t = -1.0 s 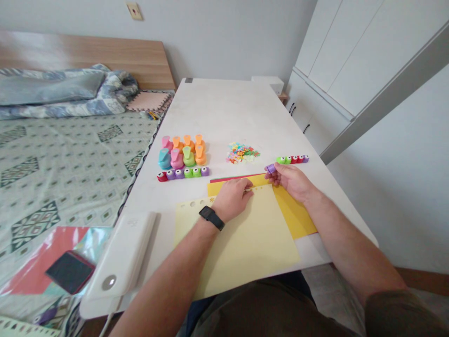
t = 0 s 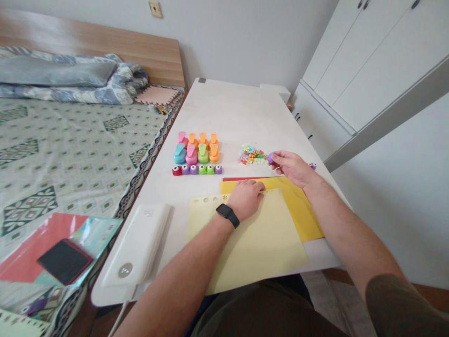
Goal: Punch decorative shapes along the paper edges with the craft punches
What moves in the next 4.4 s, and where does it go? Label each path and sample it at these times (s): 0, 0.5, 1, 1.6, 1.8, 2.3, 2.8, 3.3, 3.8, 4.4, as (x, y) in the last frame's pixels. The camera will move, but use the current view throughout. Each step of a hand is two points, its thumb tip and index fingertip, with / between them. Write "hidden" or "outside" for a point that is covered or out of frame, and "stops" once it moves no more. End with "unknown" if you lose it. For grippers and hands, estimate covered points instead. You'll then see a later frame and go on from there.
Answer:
small purple craft punch: (270, 158) (270, 158) (274, 176) (280, 162) (275, 167) (268, 160) (239, 164) (229, 168) stops
right hand: (271, 158)/(270, 160) (263, 160)/(268, 159) (270, 174)/(273, 177) (280, 159)/(281, 161) (274, 161)/(275, 165) (269, 154)/(270, 158) (238, 171)/(238, 163) (227, 170)/(229, 166) (225, 171)/(227, 168) (224, 169)/(227, 168)

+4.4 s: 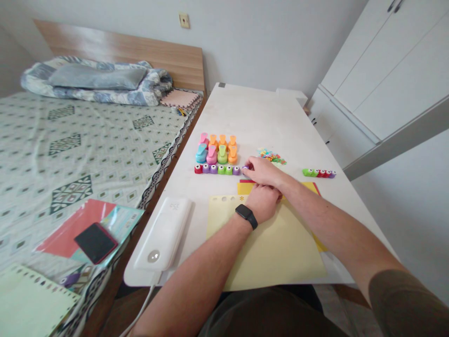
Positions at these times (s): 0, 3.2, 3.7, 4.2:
small purple craft punch: (245, 170) (196, 176) stops
right hand: (243, 170)/(246, 170) (237, 173)/(235, 169) (235, 173)/(234, 170) (236, 172)/(239, 162)

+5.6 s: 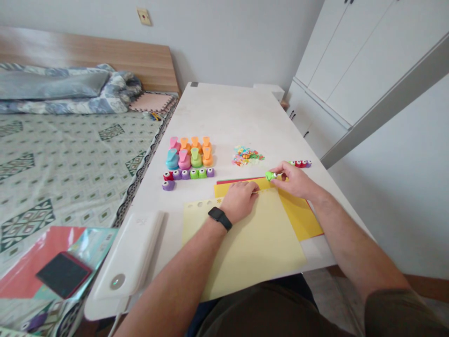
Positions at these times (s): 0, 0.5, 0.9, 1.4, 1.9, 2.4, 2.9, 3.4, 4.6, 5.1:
small green craft punch: (271, 176) (276, 182) (276, 182) (277, 182) (275, 182) (275, 182) (275, 182) (275, 184) (273, 187) (273, 189)
right hand: (272, 180)/(273, 173) (275, 189)/(272, 177) (276, 190)/(272, 178) (275, 191)/(273, 178) (273, 191)/(273, 178) (272, 192)/(273, 179) (273, 192)/(273, 179) (274, 193)/(273, 180) (274, 196)/(268, 184) (274, 198)/(268, 185)

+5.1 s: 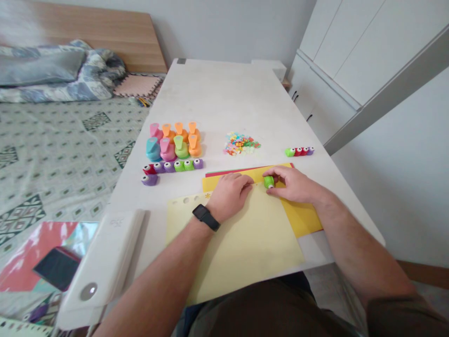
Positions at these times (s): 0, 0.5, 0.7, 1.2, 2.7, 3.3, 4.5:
left hand: (250, 186)/(253, 186) (250, 187)/(252, 188) (251, 187)/(253, 188) (250, 187)/(253, 188) (250, 187)/(253, 188) (269, 196)/(259, 179) (273, 196)/(264, 180)

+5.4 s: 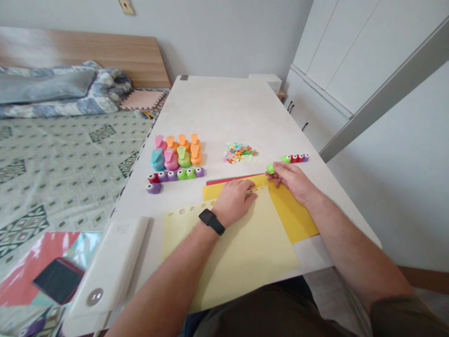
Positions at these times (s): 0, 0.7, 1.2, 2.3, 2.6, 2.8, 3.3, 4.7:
small green craft punch: (271, 168) (269, 166) (272, 168) (274, 171) (270, 182) (271, 180) (271, 181) (267, 187)
right hand: (273, 164)/(270, 172) (272, 162)/(267, 167) (274, 162)/(270, 171) (270, 176)/(269, 171) (269, 189)/(268, 180) (269, 189)/(268, 180) (268, 190)/(271, 182) (265, 188)/(266, 188)

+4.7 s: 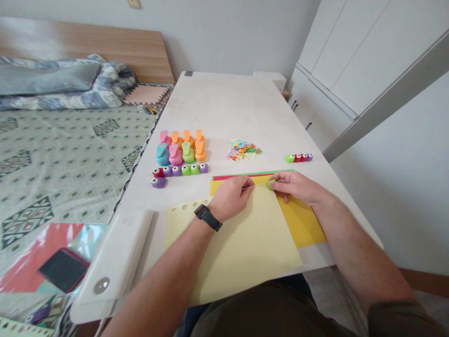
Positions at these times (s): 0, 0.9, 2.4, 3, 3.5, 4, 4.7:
small green craft punch: (271, 184) (271, 183) (272, 182) (275, 177) stops
pale yellow paper sheet: (235, 237) (236, 237) (238, 236) (240, 236) (253, 244) stops
right hand: (269, 186)/(270, 185) (269, 185)/(270, 184) (271, 181)/(271, 183) (275, 179)/(270, 178) (274, 177)/(269, 176) stops

